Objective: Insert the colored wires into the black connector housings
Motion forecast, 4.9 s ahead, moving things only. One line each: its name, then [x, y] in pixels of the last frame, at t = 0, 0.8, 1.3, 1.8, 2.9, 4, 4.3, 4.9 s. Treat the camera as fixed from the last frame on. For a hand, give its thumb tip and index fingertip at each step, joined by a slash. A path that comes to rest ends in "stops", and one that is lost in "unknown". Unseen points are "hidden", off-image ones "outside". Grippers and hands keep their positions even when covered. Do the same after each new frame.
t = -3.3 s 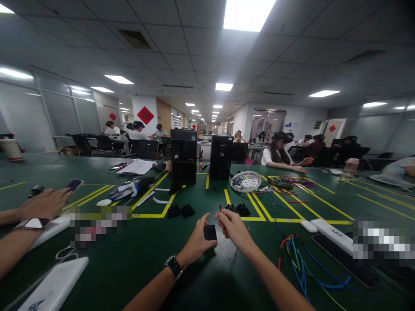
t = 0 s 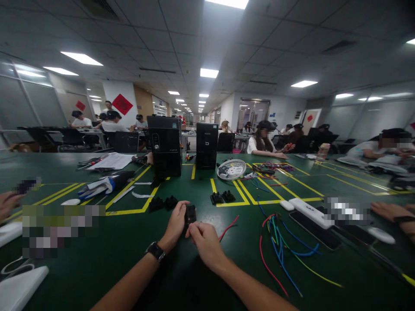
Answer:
black connector housing: [191, 214] [205, 200] stops
black connector housing: [156, 205] hidden hidden [187, 200] [193, 213] [191, 215] [189, 215] [178, 212]
black connector housing: [171, 203] [171, 203] [192, 204] [196, 199] stops
red wire: [223, 234] [230, 229] [229, 230] [233, 229] [228, 229] [229, 228] [230, 232] [226, 237]
left hand: [187, 202]/[192, 203] [183, 200]/[178, 188] [197, 207]/[193, 194] [188, 199]/[184, 191] [193, 217]/[195, 202] [193, 216]/[196, 203] [195, 216]/[196, 205] [187, 206]/[187, 202]
right hand: [192, 224]/[185, 236] [196, 222]/[190, 233] [194, 224]/[189, 236] [200, 217]/[193, 226] [198, 215]/[197, 231] [201, 213]/[200, 228] [197, 215]/[197, 233] [191, 223]/[189, 236]

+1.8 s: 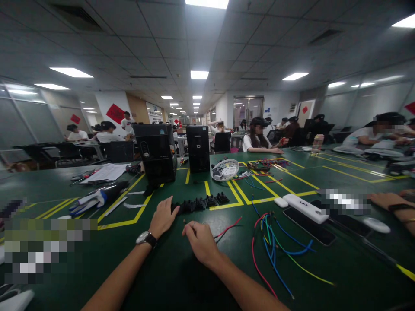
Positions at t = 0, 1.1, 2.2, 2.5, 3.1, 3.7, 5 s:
black connector housing: [176, 208] [173, 223] [170, 227] [166, 227] [153, 226] [151, 228] [153, 232]
red wire: [222, 234] [216, 235] [216, 234] [218, 238] [213, 244] [211, 249] [211, 245]
left hand: [179, 207]/[174, 199] [179, 226]/[182, 210] [179, 225]/[183, 211] [180, 225]/[182, 213] [171, 216]/[172, 212] [171, 216]/[171, 206] [165, 212]/[173, 207]
right hand: [187, 225]/[181, 235] [184, 223]/[185, 241] [187, 221]/[187, 237] [183, 224]/[185, 243] [176, 233]/[175, 247] [176, 233]/[177, 248] [179, 230]/[178, 244]

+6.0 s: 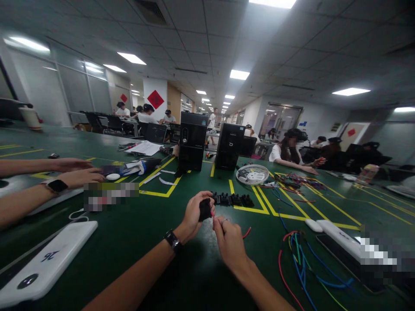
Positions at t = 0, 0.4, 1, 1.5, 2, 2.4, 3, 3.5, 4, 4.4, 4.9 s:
black connector housing: [206, 209] [205, 210] [204, 212] [204, 210] [203, 209] [196, 202] [194, 208] [189, 206] [175, 196] stops
red wire: [245, 236] [242, 242] [244, 238] [244, 239] [242, 238] [238, 242] [238, 241] [241, 241] [250, 249] [210, 239] [124, 217]
left hand: [206, 198]/[211, 196] [205, 197]/[212, 196] [205, 198]/[210, 196] [205, 198]/[210, 197] [205, 198]/[209, 196] [194, 190]/[199, 189] [195, 191]/[195, 202] [194, 208]/[195, 199] [202, 200]/[207, 194] [212, 221]/[219, 218] [142, 208]/[142, 207]
right hand: [214, 221]/[210, 230] [211, 223]/[207, 229] [214, 222]/[210, 232] [213, 222]/[209, 233] [212, 222]/[208, 234] [207, 228]/[203, 238] [208, 228]/[200, 225] [208, 229]/[201, 229] [218, 215]/[212, 219] [227, 209]/[220, 213] [257, 218]/[257, 221]

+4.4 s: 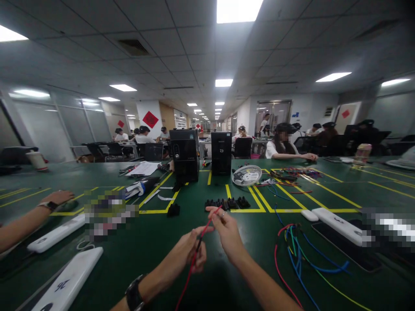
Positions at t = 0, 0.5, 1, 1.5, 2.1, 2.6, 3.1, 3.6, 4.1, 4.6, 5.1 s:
black connector housing: [209, 205] [209, 205] [209, 205] [204, 212] [195, 211] [196, 213] [196, 215] [197, 214] [195, 215] stops
red wire: [198, 244] [125, 238] [124, 247] stops
red wire: [276, 255] [276, 255] [287, 258] [277, 236] [234, 240] [238, 239] [238, 239] [239, 240] [241, 244] [238, 247] [235, 247]
left hand: [199, 228]/[210, 224] [140, 227]/[141, 226] [204, 211]/[201, 197] [211, 219]/[205, 207] [205, 218]/[198, 202] [206, 220]/[202, 204] [206, 221]/[202, 205] [207, 221]/[203, 205] [199, 211]/[201, 206] [199, 212]/[200, 208] [190, 205]/[197, 201]
right hand: [212, 215]/[207, 219] [248, 218]/[249, 221] [280, 228]/[280, 227] [267, 202]/[263, 194] [207, 214]/[205, 220] [211, 224]/[208, 221] [211, 226]/[208, 223] [211, 226]/[208, 224] [210, 228]/[208, 228] [206, 231]/[203, 229] [204, 230]/[200, 235]

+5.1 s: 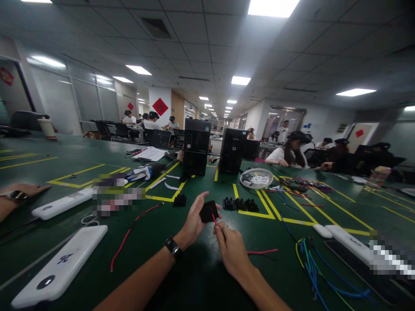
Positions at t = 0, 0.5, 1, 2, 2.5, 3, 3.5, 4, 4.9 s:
red wire: [252, 252] [254, 250] [251, 255] [255, 254] [253, 255] [254, 252] [250, 242] [246, 252] [250, 244]
left hand: [206, 199]/[212, 196] [209, 203]/[213, 207] [208, 204]/[213, 207] [208, 203]/[215, 208] [209, 203]/[215, 204] stops
right hand: [218, 228]/[212, 232] [220, 226]/[213, 233] [214, 230]/[211, 235] [218, 223]/[215, 236] [217, 223]/[216, 240] [218, 224]/[218, 241] [217, 226]/[215, 242] [213, 225]/[210, 241] [217, 223]/[216, 239]

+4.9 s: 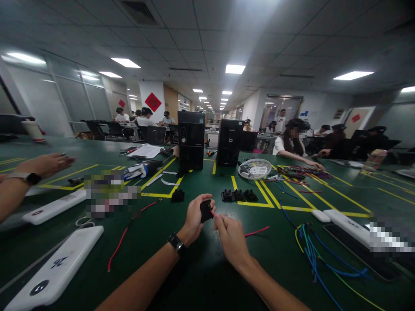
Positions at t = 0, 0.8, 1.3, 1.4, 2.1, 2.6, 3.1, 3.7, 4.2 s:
black connector housing: [206, 210] [207, 207] [203, 208] [205, 207] [203, 209] [197, 200] [195, 194] stops
red wire: [249, 234] [251, 238] [249, 242] [251, 241] [252, 245] [254, 245] [255, 246] [200, 231] [118, 237]
left hand: [206, 196]/[212, 196] [205, 195]/[211, 196] [204, 194]/[209, 196] [204, 193]/[210, 195] [202, 190]/[205, 200] [204, 182]/[201, 188] [197, 199]/[204, 192] [195, 241]/[198, 266] [137, 218]/[142, 215]
right hand: [215, 216]/[214, 232] [216, 214]/[215, 231] [213, 215]/[214, 232] [214, 216]/[214, 232] [215, 216]/[212, 226] [215, 218]/[211, 229] [216, 217]/[211, 226] [215, 187]/[214, 200] [182, 192]/[177, 197]

